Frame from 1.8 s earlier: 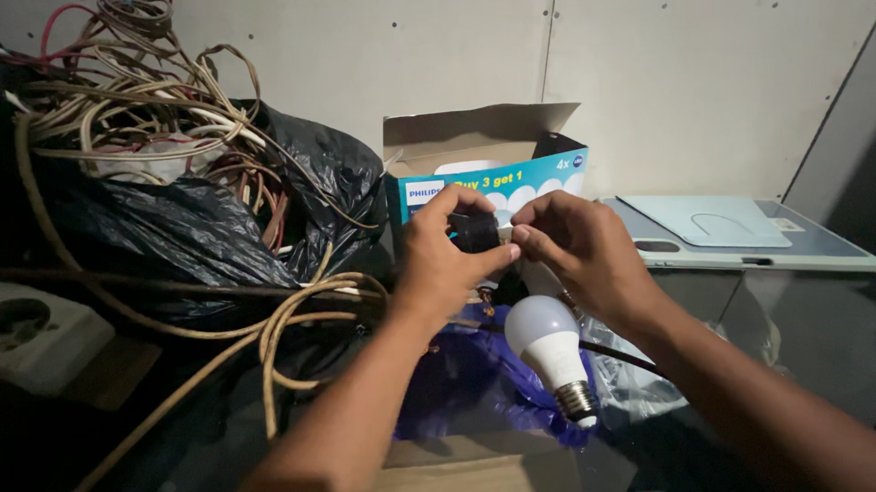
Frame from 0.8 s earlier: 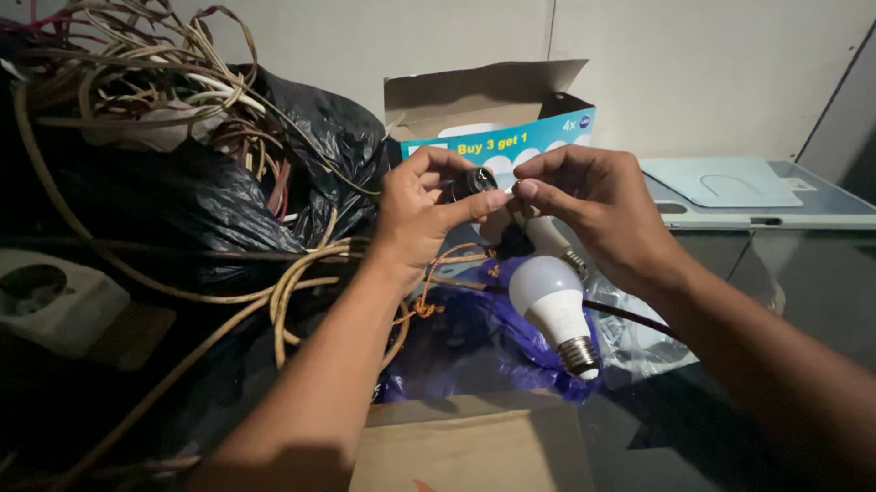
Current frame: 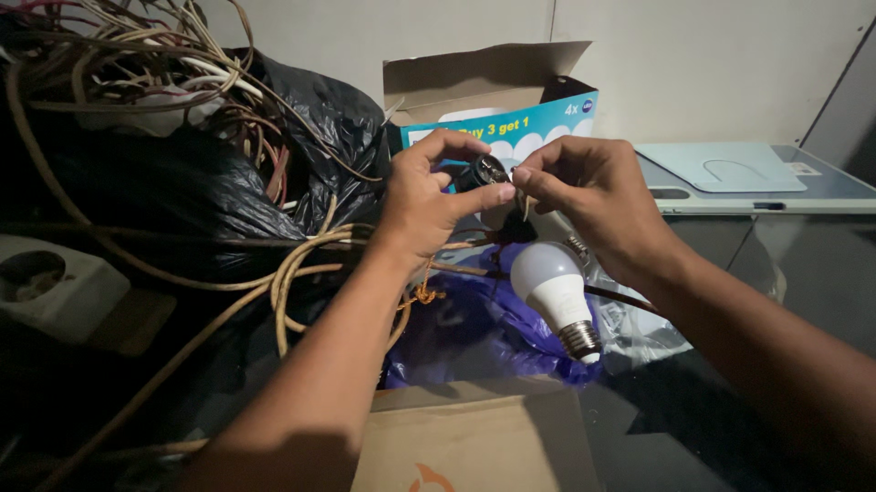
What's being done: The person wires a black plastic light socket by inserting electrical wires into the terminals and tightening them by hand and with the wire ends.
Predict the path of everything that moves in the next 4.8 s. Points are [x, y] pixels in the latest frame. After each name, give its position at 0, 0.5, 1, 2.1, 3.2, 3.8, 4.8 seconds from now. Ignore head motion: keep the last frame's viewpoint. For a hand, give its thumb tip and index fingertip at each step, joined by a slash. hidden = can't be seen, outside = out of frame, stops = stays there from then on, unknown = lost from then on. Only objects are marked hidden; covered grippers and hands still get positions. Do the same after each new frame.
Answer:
left hand: [508, 198]/[487, 155] [501, 178]/[501, 153] [505, 176]/[500, 172] [508, 178]/[503, 178] [509, 175]/[504, 171] [513, 176]/[509, 170] [495, 197]/[466, 140]

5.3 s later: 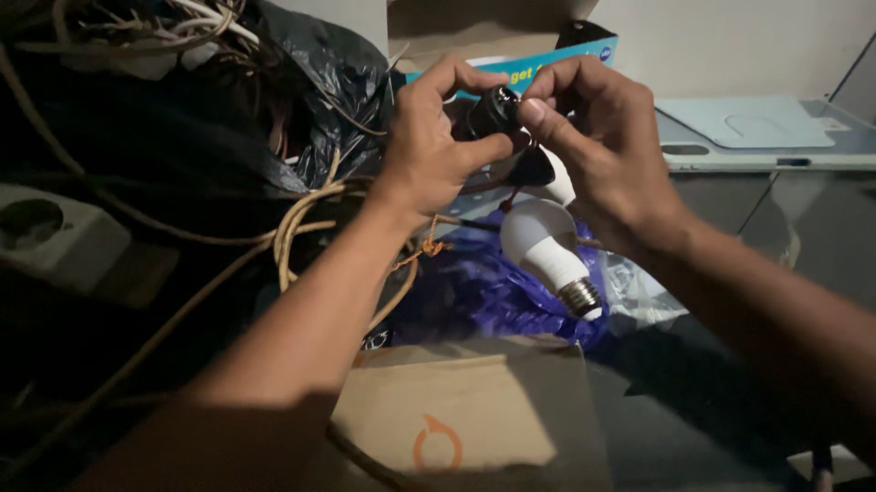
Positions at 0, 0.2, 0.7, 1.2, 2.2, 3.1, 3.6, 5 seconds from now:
black plastic light socket: [486, 113] [488, 116] [488, 120] [489, 124] [496, 117] [489, 110] [495, 108] [495, 131]
left hand: [512, 142]/[500, 84] [514, 139]/[503, 91] [517, 141]/[504, 93] [520, 148]/[504, 101] [500, 128]/[501, 96] [485, 118]/[487, 83] [490, 115]/[503, 86] [502, 121]/[511, 101]
right hand: [521, 112]/[529, 111] [520, 117]/[525, 117] [516, 113]/[521, 115] [516, 114]/[523, 121] [519, 110]/[530, 100] [516, 124]/[533, 111] [511, 118]/[524, 117] [525, 121]/[521, 131]

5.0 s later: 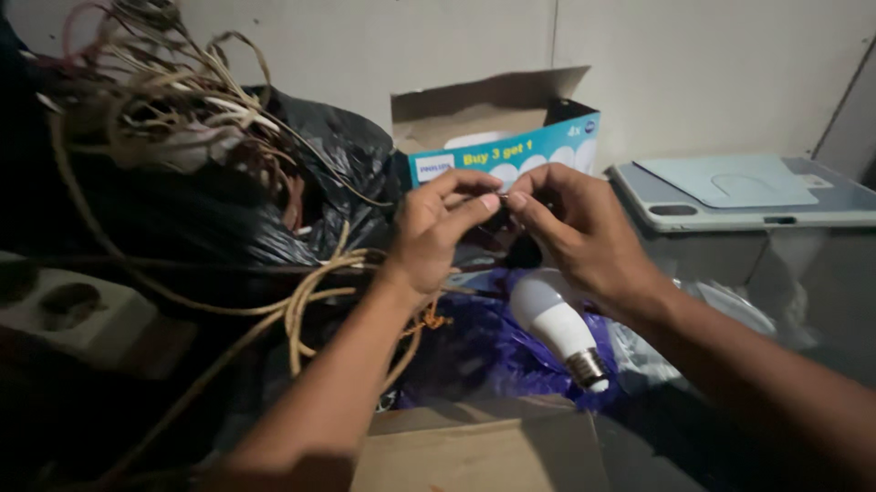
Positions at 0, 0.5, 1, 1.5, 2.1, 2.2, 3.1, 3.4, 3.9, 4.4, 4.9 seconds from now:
black plastic light socket: [489, 208] [484, 214] [480, 220] [484, 219] [472, 213] [471, 214] [466, 208] [457, 211] [452, 210] [459, 217] [462, 218]
electrical cable with wire ends and black cap: [524, 249] [528, 246] [523, 249] [529, 259] [525, 246] [524, 247] [523, 235] [520, 231] stops
left hand: [494, 200]/[502, 182] [497, 213]/[504, 186] [490, 221]/[498, 195] [492, 225]/[501, 193] [480, 223]/[483, 192] [477, 223]/[482, 193] [469, 214]/[470, 189] [453, 213]/[471, 190] [445, 202]/[468, 188] [452, 210]/[477, 196] [453, 207]/[480, 200]
right hand: [513, 201]/[511, 208] [511, 205]/[509, 209] [502, 213]/[510, 216] [505, 209]/[508, 210] [505, 214]/[499, 202] [502, 220]/[498, 205] [509, 192]/[507, 195] [516, 183]/[512, 187] [516, 182]/[517, 188] [519, 180]/[517, 186] [517, 184]/[514, 180]

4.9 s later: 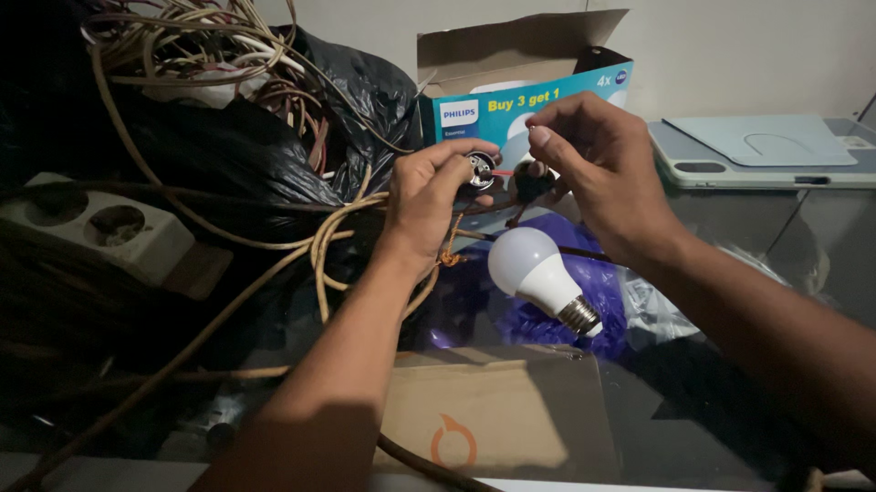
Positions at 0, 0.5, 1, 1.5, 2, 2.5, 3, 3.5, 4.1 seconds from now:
black plastic light socket: [476, 171] [485, 165] [484, 181] [487, 191] [483, 188] [477, 171] [470, 167] [476, 178] [480, 174]
electrical cable with wire ends and black cap: [534, 179] [533, 189] [538, 209] [534, 218] [533, 216] [536, 198] [537, 195] [536, 205] [536, 210]
left hand: [468, 159]/[495, 153] [507, 188]/[501, 145] [507, 211]/[511, 158] [515, 215]/[514, 170] [509, 213]/[511, 166] [504, 181]/[499, 170] [502, 185]/[490, 159] [512, 196]/[500, 172] [507, 197]/[496, 158]
right hand: [535, 135]/[532, 131] [520, 156]/[515, 144] [510, 178]/[512, 178] [514, 185]/[524, 188] [512, 185]/[520, 184] [535, 145]/[536, 136] [525, 161]/[517, 155] [516, 173]/[506, 163] [513, 172]/[511, 179]

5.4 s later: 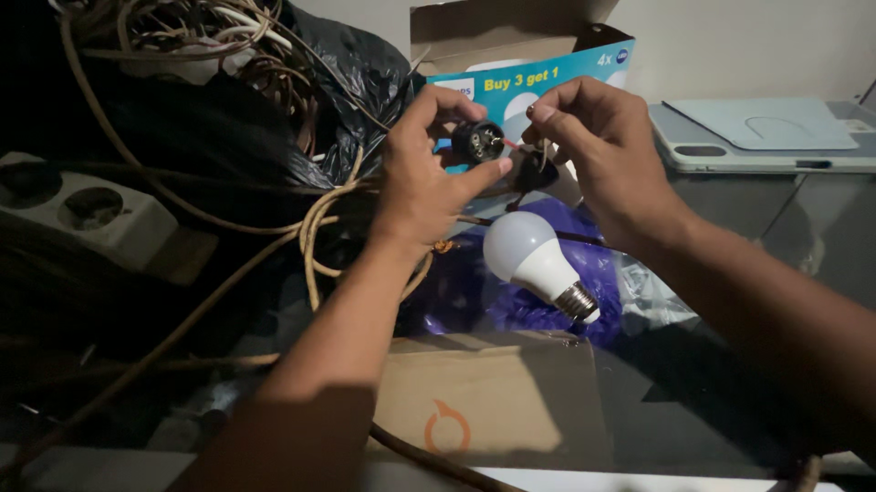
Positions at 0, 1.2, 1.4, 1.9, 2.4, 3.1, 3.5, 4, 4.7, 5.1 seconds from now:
left hand: [507, 166]/[475, 117] [512, 142]/[500, 122] [512, 142]/[499, 118] [505, 142]/[495, 119] [499, 144]/[498, 113] [502, 143]/[499, 142] [509, 170]/[491, 139] [503, 168]/[489, 140] [505, 148]/[493, 143] [489, 130]/[490, 134]
right hand: [539, 114]/[534, 122] [554, 118]/[550, 127] [554, 118]/[547, 130] [539, 125]/[533, 133] [518, 132]/[511, 137] [511, 133]/[507, 135] [517, 124]/[515, 129] [522, 129]/[517, 137] [509, 130]/[509, 139] [509, 135]/[509, 130]

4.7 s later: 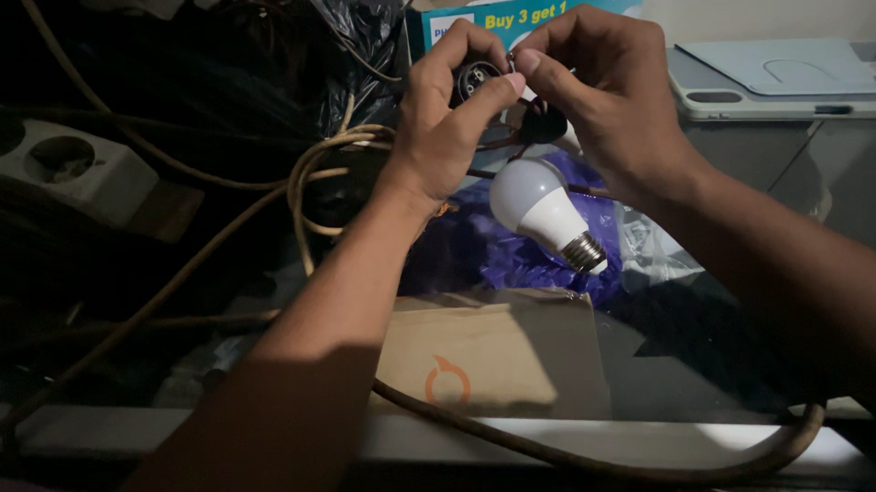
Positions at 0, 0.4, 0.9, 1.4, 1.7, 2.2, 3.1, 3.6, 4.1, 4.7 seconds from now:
black plastic light socket: [476, 83] [476, 82] [477, 79] [477, 84] [473, 85] [483, 80] [489, 86] [487, 90] [485, 88] [497, 90]
left hand: [517, 83]/[503, 78] [499, 61]/[500, 68] [506, 66]/[504, 63] [508, 75]/[506, 67] [502, 77]/[503, 72] [504, 86]/[493, 56] [527, 111]/[504, 64] [522, 104]/[497, 64] [522, 105]/[500, 59] [522, 119]/[504, 68]
right hand: [523, 61]/[522, 73] [523, 67]/[522, 62] [527, 66]/[523, 63] [520, 70]/[521, 73] [508, 93]/[519, 75] [531, 63]/[537, 60] [525, 74]/[523, 74] [522, 83]/[519, 76] [523, 80]/[524, 68] [525, 84]/[522, 84]

